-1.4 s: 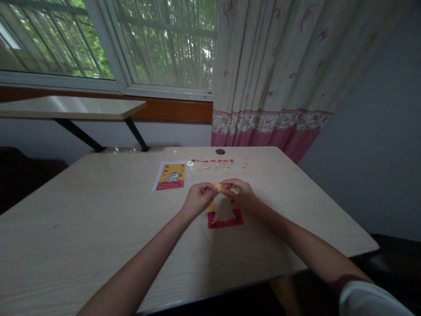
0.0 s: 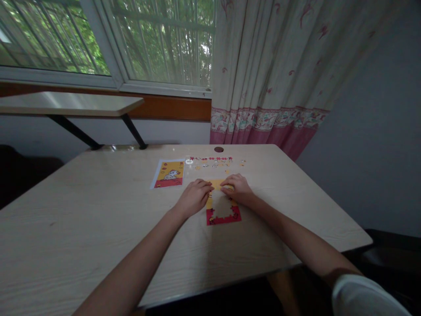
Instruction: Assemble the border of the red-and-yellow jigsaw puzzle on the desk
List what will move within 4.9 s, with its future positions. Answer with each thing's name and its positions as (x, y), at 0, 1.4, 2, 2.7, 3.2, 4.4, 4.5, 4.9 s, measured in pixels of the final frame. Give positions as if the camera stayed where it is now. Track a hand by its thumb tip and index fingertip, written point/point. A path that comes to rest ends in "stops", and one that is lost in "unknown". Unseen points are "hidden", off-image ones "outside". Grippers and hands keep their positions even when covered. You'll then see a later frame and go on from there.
yellow puzzle piece: hidden hidden (207, 161) (228, 182) (223, 183) stops
left hand: (208, 193)/(215, 190) (216, 194)/(220, 191) (215, 196)/(218, 190) (219, 192)/(219, 185) (220, 189)/(219, 185) (215, 190)/(219, 187) (218, 193)/(222, 188) (221, 195)/(223, 189)
right hand: (222, 189)/(221, 186) (222, 171)/(218, 170) (209, 163)/(208, 162) (228, 188)/(228, 185) (227, 184)/(226, 182) (229, 186)/(230, 186) stops

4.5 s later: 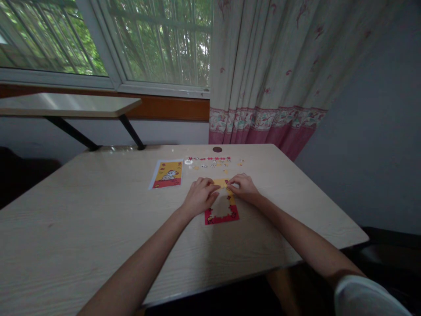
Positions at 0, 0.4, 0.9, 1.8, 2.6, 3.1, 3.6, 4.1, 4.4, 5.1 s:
left hand: (216, 193)/(220, 188) (219, 195)/(221, 189) (220, 194)/(221, 189) (203, 187)/(207, 183) (208, 202)/(207, 183) (208, 202)/(207, 183) (208, 200)/(207, 183) (207, 195)/(207, 183) stops
right hand: (228, 186)/(228, 186) (228, 187)/(227, 186) (228, 188)/(227, 189) (231, 187)/(228, 184) (230, 194)/(226, 181) (230, 194)/(226, 182) (230, 195)/(226, 181) (230, 194)/(226, 181) (230, 194)/(227, 181) (229, 172)/(227, 169)

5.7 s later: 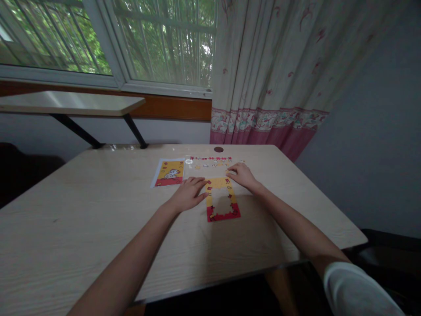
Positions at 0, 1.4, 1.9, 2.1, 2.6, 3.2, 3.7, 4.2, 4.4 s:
yellow puzzle piece: (228, 173) (217, 184) (215, 189) stops
right hand: (227, 174)/(228, 171) (219, 187)/(219, 182) (217, 191)/(217, 188) (217, 191)/(216, 187) (214, 191)/(213, 190) (234, 188)/(230, 180) (232, 190)/(228, 182) stops

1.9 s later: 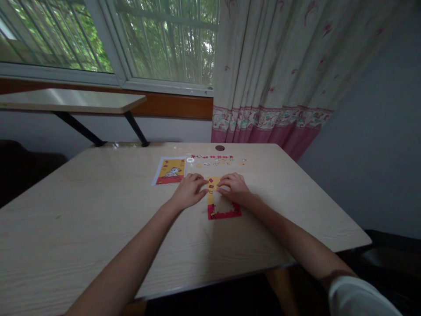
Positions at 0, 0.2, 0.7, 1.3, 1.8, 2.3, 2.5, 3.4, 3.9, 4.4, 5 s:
yellow puzzle piece: (243, 163) (243, 163) (243, 163) (243, 163) (243, 163) (243, 163) (243, 163) (243, 167) (244, 173) (221, 184) (219, 183)
left hand: (207, 190)/(209, 183) (207, 190)/(209, 184) (209, 191)/(209, 184) (206, 191)/(214, 187) (206, 192)/(215, 189) (205, 190)/(215, 189) (205, 190)/(214, 190) (203, 190)/(213, 189) (201, 189)/(212, 188) (215, 185)/(215, 186) (215, 184)/(214, 186)
right hand: (218, 190)/(218, 186) (218, 190)/(217, 185) (215, 190)/(214, 189) (235, 186)/(231, 179) (233, 189)/(229, 180) (233, 189)/(230, 180) (233, 189)/(230, 180) (244, 171)/(243, 169) (244, 174)/(245, 173) (223, 183)/(224, 181) (222, 184)/(222, 183)

